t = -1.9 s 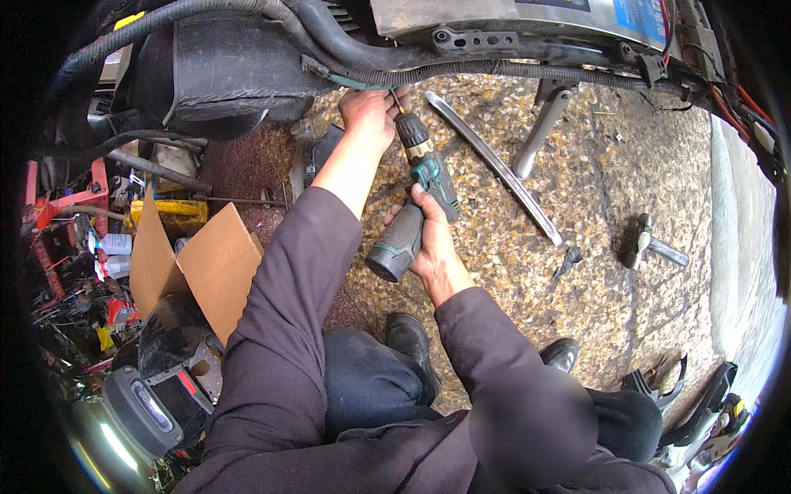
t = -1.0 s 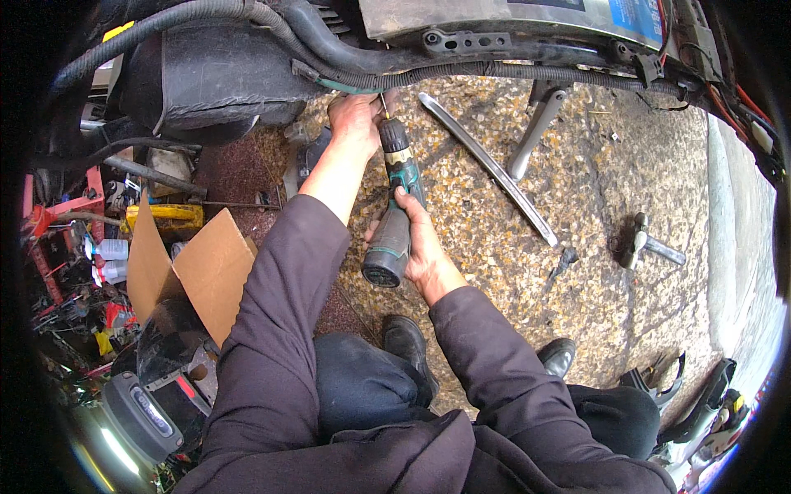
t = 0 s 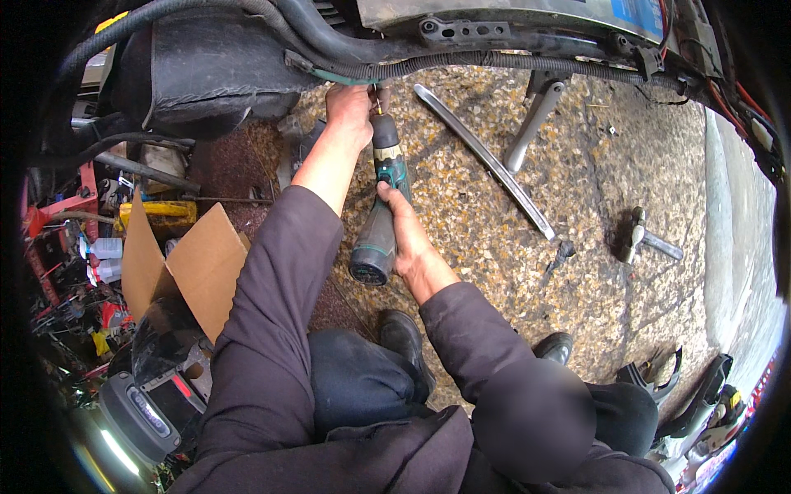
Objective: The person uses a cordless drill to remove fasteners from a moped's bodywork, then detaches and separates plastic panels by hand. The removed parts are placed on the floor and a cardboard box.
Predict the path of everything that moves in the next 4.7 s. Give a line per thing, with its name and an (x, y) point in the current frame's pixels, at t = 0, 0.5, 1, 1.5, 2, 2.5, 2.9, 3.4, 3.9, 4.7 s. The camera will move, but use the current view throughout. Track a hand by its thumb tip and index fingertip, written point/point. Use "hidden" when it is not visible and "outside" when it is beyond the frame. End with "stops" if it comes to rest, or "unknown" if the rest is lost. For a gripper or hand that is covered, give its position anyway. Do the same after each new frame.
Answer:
teal cordless drill: (387, 189) (425, 206) (455, 217) (458, 220) (465, 217) (467, 216) (474, 228) (489, 259) stops
large curved black plastic fender panel: (220, 68) (220, 68) (220, 68) (220, 68) (220, 68) (220, 68) (298, 54) (334, 106) (326, 136) (332, 159)
ribbed dusty plastic trim panel: hidden hidden hidden hidden hidden hidden (376, 83) (386, 161) (354, 220) (352, 238)
long silver metal strip: (488, 158) (488, 158) (488, 158) (488, 158) (488, 158) (488, 158) (488, 158) (518, 197) (534, 247) (534, 247)
left hand: (368, 67)/(375, 71) (371, 93)/(383, 96) (376, 108)/(387, 109) (383, 78)/(400, 89) (392, 74)/(398, 78) (384, 93)/(378, 97) (352, 85)/(346, 75) (306, 152)/(310, 134) (264, 197)/(278, 167) (262, 209)/(280, 179)
right hand: (381, 184)/(374, 199) (406, 206)/(403, 214) (432, 228)/(438, 238) (430, 233)/(452, 240) (441, 239)/(467, 241) (457, 239)/(482, 240) (462, 226)/(477, 230) (452, 206)/(456, 204) (429, 222)/(429, 226) (434, 217)/(432, 209)

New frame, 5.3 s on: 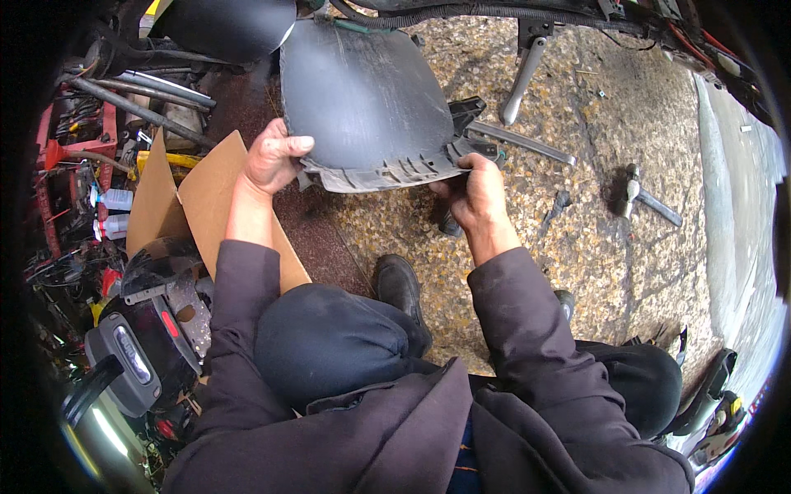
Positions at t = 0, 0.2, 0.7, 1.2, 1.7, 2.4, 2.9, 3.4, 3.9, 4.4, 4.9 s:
large curved black plastic fender panel: (365, 99) (376, 102) (442, 145) (452, 145) (613, 253) hidden hidden hidden hidden hidden hidden
narrow broken black plastic piece: (329, 80) (329, 80) (318, 130) (316, 114) (303, 110) (667, 207) (712, 434) (723, 415) (700, 419) (702, 418) outside
ribbed dusty plastic trim panel: (389, 172) (404, 178) (518, 224) (508, 243) (531, 301) outside outside outside (680, 471) (692, 442) (685, 453)
left hand: (305, 143)/(325, 117) (303, 124)/(324, 118) (302, 136)/(296, 134) (315, 145)/(302, 148) (290, 156)/(300, 160) (612, 220)/(617, 205) (690, 451)/(690, 436) (706, 422)/(702, 420) (688, 414)/(685, 405) (680, 428)/(677, 420) outside/(664, 487)
right hand: (457, 158)/(448, 151) (474, 163)/(467, 158) (562, 193)/(564, 175) (554, 195)/(566, 183) (579, 263)/(572, 241) outside outside outside (691, 463)/(695, 445) (706, 433)/(711, 418) (707, 449)/(717, 431)

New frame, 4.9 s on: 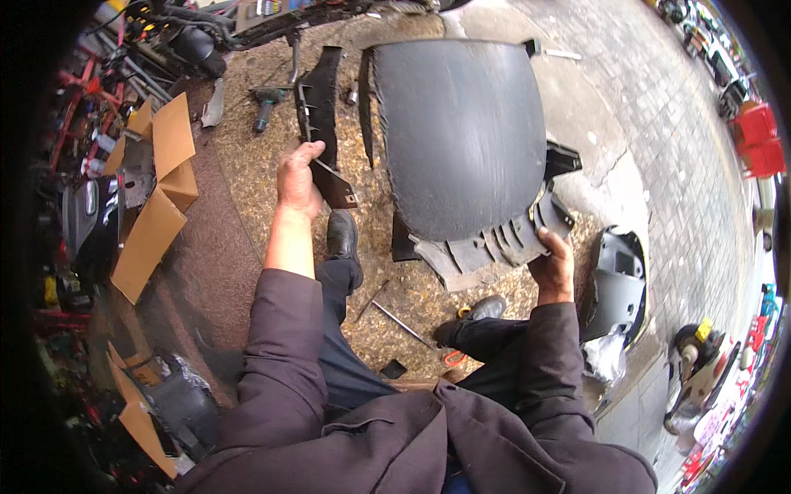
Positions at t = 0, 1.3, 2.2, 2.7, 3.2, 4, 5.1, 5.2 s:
large curved black plastic fender panel: (457, 136) (407, 148) (399, 157) (434, 145) (442, 131) (438, 124) (437, 134) (437, 136)
narrow broken black plastic piece: (321, 123) (295, 149) (282, 161) (285, 156) (386, 282) (471, 312) stops
ribbed dusty plastic trim panel: (497, 246) (449, 251) (453, 256) (470, 243) (473, 238) (429, 228) (413, 228) (413, 228)
left hand: (316, 140)/(319, 142) (306, 167)/(312, 147) (285, 176)/(294, 145) (286, 173)/(297, 156) (400, 240)/(393, 216) (457, 256)/(471, 212) (442, 256)/(465, 231) (440, 254)/(465, 237)
right hand: (542, 232)/(542, 207) (503, 232)/(502, 213) (507, 231)/(506, 216) (529, 226)/(529, 212) (535, 226)/(537, 206) (505, 229)/(500, 209) (484, 225)/(485, 221) (483, 225)/(484, 224)

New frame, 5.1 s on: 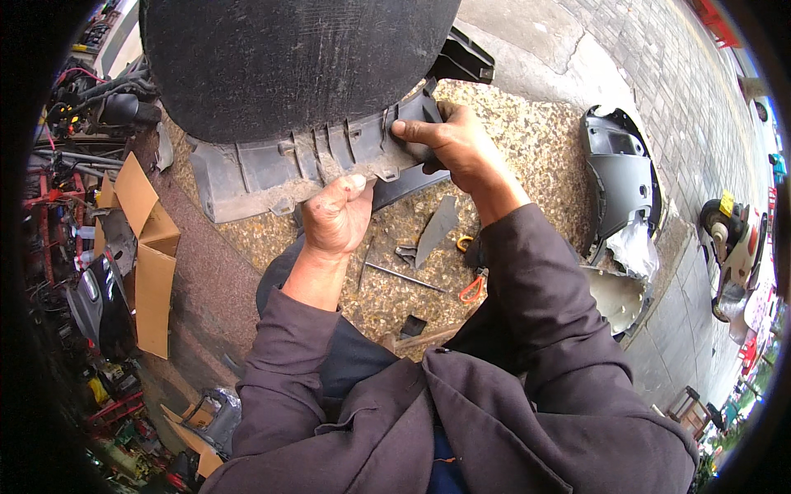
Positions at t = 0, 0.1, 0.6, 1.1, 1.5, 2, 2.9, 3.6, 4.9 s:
large curved black plastic fender panel: (297, 59) (298, 61) (306, 57) (322, 54) (320, 57) (318, 57) (385, 152) (379, 196) (383, 178)
ribbed dusty plastic trim panel: (315, 162) (315, 163) (307, 152) (294, 130) (283, 129) (298, 134) (424, 79) (411, 82) (398, 74)
left hand: (353, 178)/(374, 142) (351, 177)/(376, 148) (351, 154)/(364, 123) (321, 140)/(326, 104) (303, 137)/(305, 105) (274, 129)/(287, 97) (351, 162)/(337, 139) (356, 143)/(364, 134) (342, 136)/(351, 128)
right hand: (398, 128)/(406, 126) (398, 129)/(406, 129) (388, 115)/(401, 111) (372, 116)/(387, 118) (362, 112)/(380, 113) (414, 80)/(400, 87) (431, 76)/(428, 91) (383, 90)/(393, 117) (405, 106)/(423, 72)

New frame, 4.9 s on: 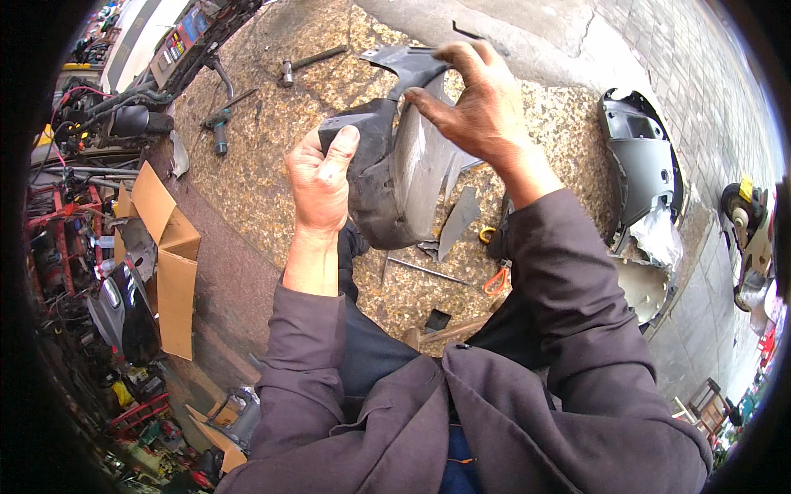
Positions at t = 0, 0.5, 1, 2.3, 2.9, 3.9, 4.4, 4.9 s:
large curved black plastic fender panel: (398, 173) (418, 198) (412, 196) (407, 192) (403, 188) (400, 196) (433, 215) (422, 191)
ribbed dusty plastic trim panel: (405, 64) (442, 95) (435, 93) (436, 97) (437, 98) (426, 105) (500, 111) (489, 86)
left hand: (352, 132)/(361, 124) (360, 135)/(370, 136) (355, 137)/(367, 134) (377, 148)/(386, 149) (377, 150)/(378, 145) (372, 136)/(367, 122) (402, 174)/(400, 155) (404, 168)/(401, 158)
right hand: (416, 97)/(431, 61) (439, 127)/(451, 82) (435, 119)/(447, 78) (431, 127)/(432, 77) (434, 138)/(425, 81) (420, 148)/(408, 118) (415, 157)/(388, 109) (412, 143)/(378, 106)

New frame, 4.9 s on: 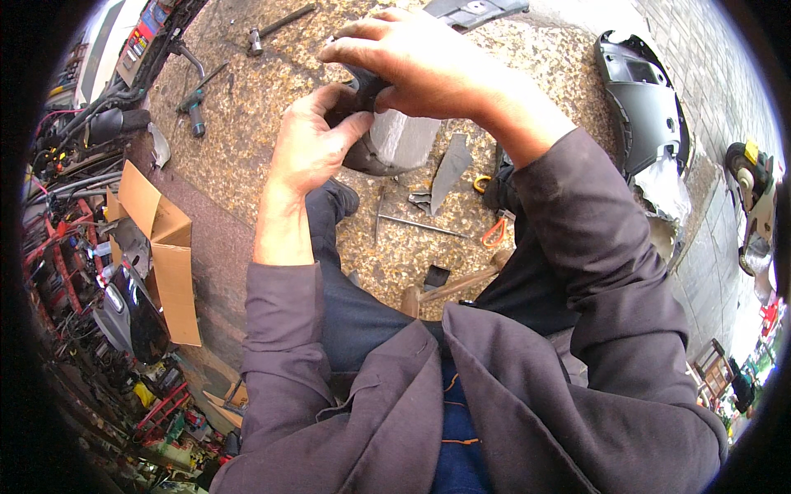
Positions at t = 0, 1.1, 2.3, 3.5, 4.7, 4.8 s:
large curved black plastic fender panel: (393, 142) (347, 29) (328, 32) (328, 47) (308, 30) (298, 29)
left hand: (370, 118)/(367, 107) (241, 96)/(243, 79) (232, 104)/(231, 88) (230, 117)/(232, 94) (223, 131)/(217, 97) (217, 137)/(212, 103)
right hand: (376, 89)/(329, 53) outside (435, 8)/outside outside/(446, 1) outside outside

